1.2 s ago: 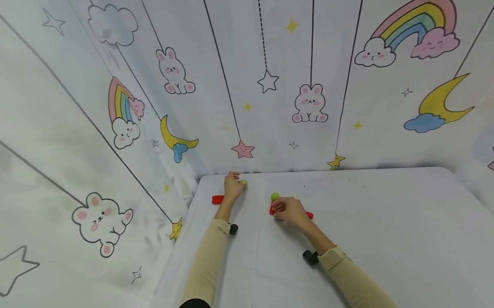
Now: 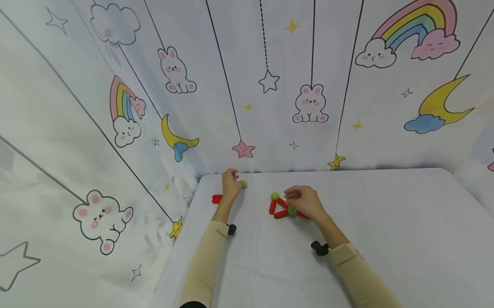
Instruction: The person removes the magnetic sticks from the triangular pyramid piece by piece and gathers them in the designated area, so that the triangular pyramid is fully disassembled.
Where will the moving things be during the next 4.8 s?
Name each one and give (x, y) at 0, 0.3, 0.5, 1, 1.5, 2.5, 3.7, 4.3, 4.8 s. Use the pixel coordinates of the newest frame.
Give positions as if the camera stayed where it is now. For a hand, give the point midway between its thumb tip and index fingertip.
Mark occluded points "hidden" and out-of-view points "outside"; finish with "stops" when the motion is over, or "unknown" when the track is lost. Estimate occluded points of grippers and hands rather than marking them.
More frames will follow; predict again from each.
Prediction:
red magnetic stick: (281, 214) (281, 214) (281, 214) (281, 214) (282, 213) (281, 214) (278, 211) (264, 205) (245, 204)
left hand: (240, 178) (244, 178) (250, 179) (265, 194) (280, 206) (281, 211) (274, 204) (258, 199) (240, 198)
right hand: (288, 198) (291, 200) (291, 202) (291, 205) stops

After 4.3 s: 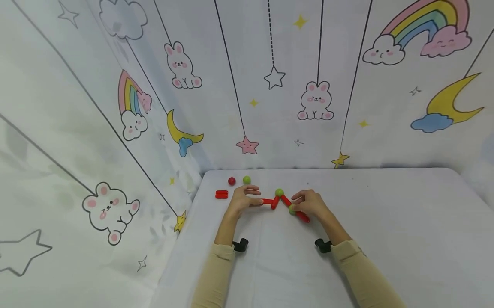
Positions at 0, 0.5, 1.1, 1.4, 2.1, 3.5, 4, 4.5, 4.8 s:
red magnetic stick: (268, 202) (248, 200) (229, 197) (223, 199) (220, 199) hidden (221, 202) stops
red magnetic stick: (303, 216) (302, 217) (302, 217) (303, 217) (304, 218) (295, 222) stops
left hand: (262, 195) (243, 194) (222, 192) (216, 193) (213, 195) (242, 186) (274, 197) (288, 211) (291, 214)

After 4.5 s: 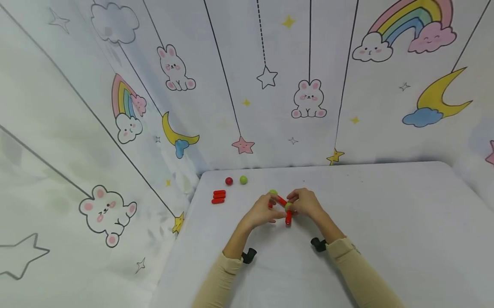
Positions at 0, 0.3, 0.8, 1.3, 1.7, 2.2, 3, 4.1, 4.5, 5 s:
red magnetic stick: (288, 219) (287, 219) (288, 217) (284, 216) (282, 213) (279, 211) (264, 208) (228, 204) (220, 205) (218, 207)
left hand: (284, 208) (287, 211) (288, 214) (283, 212) (279, 207) (276, 205) (259, 202) (220, 198) (213, 200) (210, 202)

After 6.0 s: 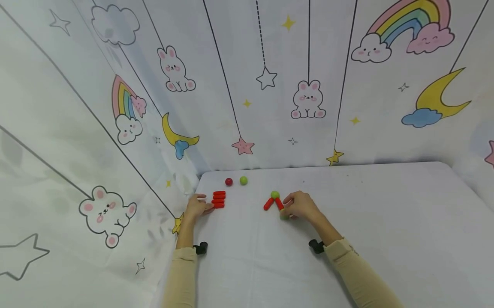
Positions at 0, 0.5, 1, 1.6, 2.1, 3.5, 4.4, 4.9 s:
green magnetic ball: (284, 214) (279, 216) (277, 218) (277, 222) (280, 224) (274, 218) (263, 215) (257, 195)
green magnetic ball: (275, 195) (275, 196) (276, 197) (277, 199) (285, 202) (294, 206) stops
red magnetic stick: (279, 204) (277, 206) (276, 207) (277, 210) (283, 213) (283, 214) stops
red magnetic stick: (269, 204) (267, 204) (266, 203) (269, 206) (276, 204) (284, 199) stops
left hand: (210, 201) (208, 200) (218, 195) (270, 214) (280, 219) (276, 215) (265, 211) (259, 190)
right hand: (285, 210) (282, 211) (283, 201) (276, 199) (284, 200) (290, 202) stops

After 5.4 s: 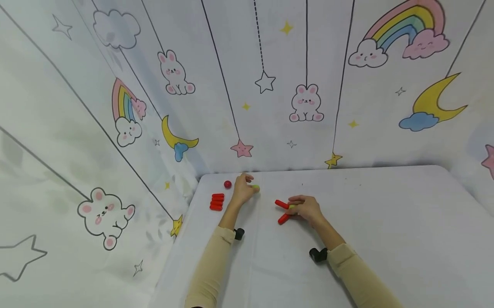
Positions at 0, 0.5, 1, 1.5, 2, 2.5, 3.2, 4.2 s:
left hand: (257, 184) (257, 178) (256, 177) (256, 178) (256, 176) (255, 175) (249, 176) (272, 207)

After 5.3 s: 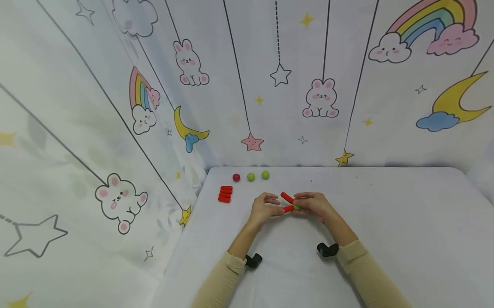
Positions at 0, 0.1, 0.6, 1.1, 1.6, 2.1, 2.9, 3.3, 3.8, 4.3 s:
red magnetic stick: (288, 209) (288, 209) (279, 206) (257, 203) (242, 200) (227, 201) (223, 202) stops
left hand: (282, 205) (282, 205) (274, 199) (251, 197) (233, 193) (218, 195) (215, 197) (214, 197) (225, 188) (256, 188)

